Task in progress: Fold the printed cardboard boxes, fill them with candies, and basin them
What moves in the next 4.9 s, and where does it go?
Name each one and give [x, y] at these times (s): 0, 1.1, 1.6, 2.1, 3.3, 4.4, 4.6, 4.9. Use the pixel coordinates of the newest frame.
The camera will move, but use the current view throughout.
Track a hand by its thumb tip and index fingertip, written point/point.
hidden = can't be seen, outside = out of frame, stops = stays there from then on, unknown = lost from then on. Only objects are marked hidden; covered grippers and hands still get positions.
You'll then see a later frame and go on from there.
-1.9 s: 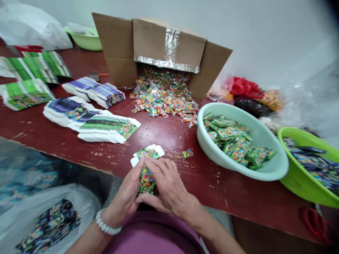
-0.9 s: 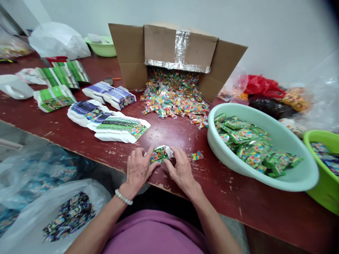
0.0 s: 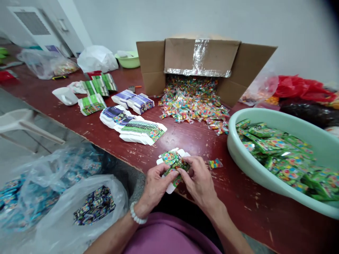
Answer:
green printed candy box: [177, 171] [175, 180] [175, 171] [176, 182] [171, 185] [166, 186] [165, 199] [144, 208]
left hand: [179, 172]/[175, 176] [185, 196]/[184, 192] [180, 179]/[179, 169] [175, 175]/[172, 167] [170, 163]/[182, 173] [169, 171]/[175, 172] [168, 191]/[172, 194] [142, 215]/[149, 200]
right hand: [181, 168]/[182, 160] [177, 199]/[174, 160] [181, 170]/[180, 175] [183, 167]/[180, 166] [178, 172]/[177, 174] [175, 131]/[174, 123] [176, 122]/[174, 113] [184, 131]/[179, 129]

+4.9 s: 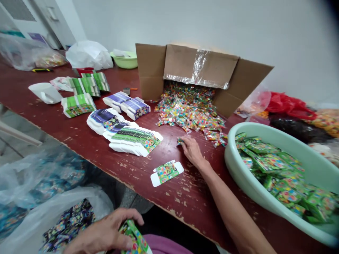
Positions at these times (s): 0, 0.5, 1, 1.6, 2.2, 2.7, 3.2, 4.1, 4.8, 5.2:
green printed candy box: [135, 240] [153, 213] [163, 198] [166, 198] [166, 203] [167, 205] [169, 204] [165, 203] [235, 183] outside
green and yellow candy packet: [180, 141] [192, 152] [186, 176] [175, 187] hidden hidden hidden hidden hidden hidden
left hand: [133, 251]/[141, 227] [161, 211]/[158, 201] [170, 200]/[171, 182] [166, 177]/[175, 179] [169, 183]/[175, 181] [168, 180]/[175, 185] [168, 178]/[180, 180] [170, 183]/[175, 180] [172, 173]/[166, 159] [171, 173]/[167, 167]
right hand: [182, 142]/[177, 139] [198, 149]/[196, 148] [192, 172]/[190, 167] [189, 173]/[184, 169] [178, 186]/[178, 173] [177, 191]/[172, 188] [173, 193]/[174, 193] [169, 205]/[168, 197] [225, 193]/[243, 166] [295, 177]/outside

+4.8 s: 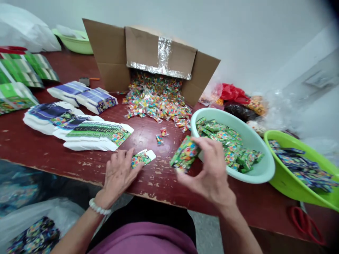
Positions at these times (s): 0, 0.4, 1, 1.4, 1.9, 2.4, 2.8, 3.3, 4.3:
green printed candy box: [185, 155] [248, 140] hidden hidden hidden hidden hidden hidden hidden
green printed candy box: [141, 159] [140, 161] [140, 192] [143, 187] [142, 186] [144, 192] [146, 186] [142, 184] [145, 191]
left hand: [141, 162]/[135, 151] [140, 163]/[136, 158] [145, 198]/[157, 193] [154, 198]/[157, 196] [154, 198]/[154, 200] [155, 213]/[160, 192] [151, 199]/[152, 184] [155, 185]/[153, 182] [145, 178]/[145, 170]
right hand: [179, 165]/[188, 140] [224, 142]/[270, 117] [148, 172]/[145, 159] [148, 181]/[156, 155] [148, 190]/[144, 180] [152, 195]/[149, 196] [154, 205]/[142, 197] [149, 176]/[148, 178] [150, 173]/[148, 171]

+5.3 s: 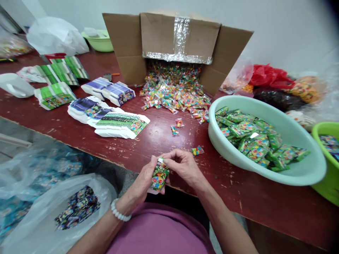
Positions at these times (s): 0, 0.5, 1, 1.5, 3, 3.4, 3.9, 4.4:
green printed candy box: [159, 176] [156, 176] [152, 165] [144, 155] [157, 169] [155, 172] [154, 175] [153, 175]
blue and orange candy packet: [174, 131] [174, 131] [174, 131] [173, 149] [165, 160] hidden hidden hidden
left hand: [158, 155]/[170, 157] [158, 157]/[167, 156] [157, 159]/[150, 150] [144, 152]/[140, 148] [161, 171]/[164, 162] [157, 155]/[166, 159] [155, 154]/[166, 162] [158, 156]/[166, 155]
right hand: [162, 160]/[163, 163] [162, 168]/[158, 169] [171, 135]/[171, 129] [175, 142]/[174, 141] [169, 155]/[167, 151] [165, 161]/[163, 155] [163, 165]/[159, 165] [158, 170]/[156, 168]

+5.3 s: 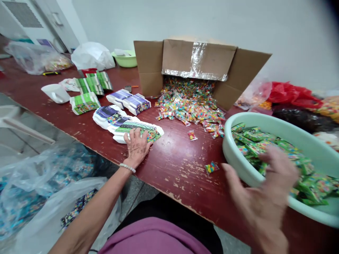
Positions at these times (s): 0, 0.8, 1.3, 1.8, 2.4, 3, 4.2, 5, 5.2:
green printed candy box: [151, 134] [170, 184] [169, 177] [172, 184] [172, 185] [171, 185] [154, 171] [166, 180] [169, 180]
red and orange candy packet: [192, 135] [192, 135] [192, 135] [192, 135] [192, 135] [192, 135] [183, 150] [175, 170] [176, 174]
left hand: [151, 141]/[149, 134] [177, 204]/[180, 200] [180, 180]/[180, 183] [173, 175]/[171, 168] [173, 167]/[177, 171] [173, 165]/[182, 169] [157, 172]/[155, 159] [172, 187]/[172, 177] [176, 189]/[179, 173]
right hand: [223, 168]/[265, 148] [167, 181]/[171, 155] [175, 171]/[172, 169] [178, 168]/[177, 171] [179, 171]/[175, 172] [178, 171]/[176, 173] [185, 151]/[185, 148] [180, 167]/[176, 165] [176, 171]/[172, 174]

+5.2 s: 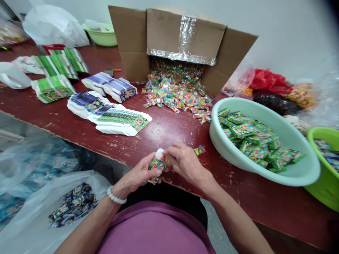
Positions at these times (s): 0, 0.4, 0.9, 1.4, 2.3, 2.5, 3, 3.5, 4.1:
green printed candy box: [158, 166] [153, 165] [153, 169] [155, 170] [254, 107] [246, 108] stops
left hand: [166, 172]/[168, 159] [154, 148]/[161, 157] [157, 149]/[162, 156] [157, 148]/[169, 151] [140, 129]/[133, 119] [139, 127]/[132, 122] [139, 128]/[136, 124] [138, 129]/[138, 124] [140, 129]/[141, 126]
right hand: [166, 157]/[161, 159] [164, 152]/[165, 145] [159, 162]/[158, 161] [158, 158]/[159, 162] [220, 120]/[279, 86] [183, 139]/[190, 121] [168, 151]/[169, 137] [165, 156]/[163, 142] [164, 153]/[166, 141]

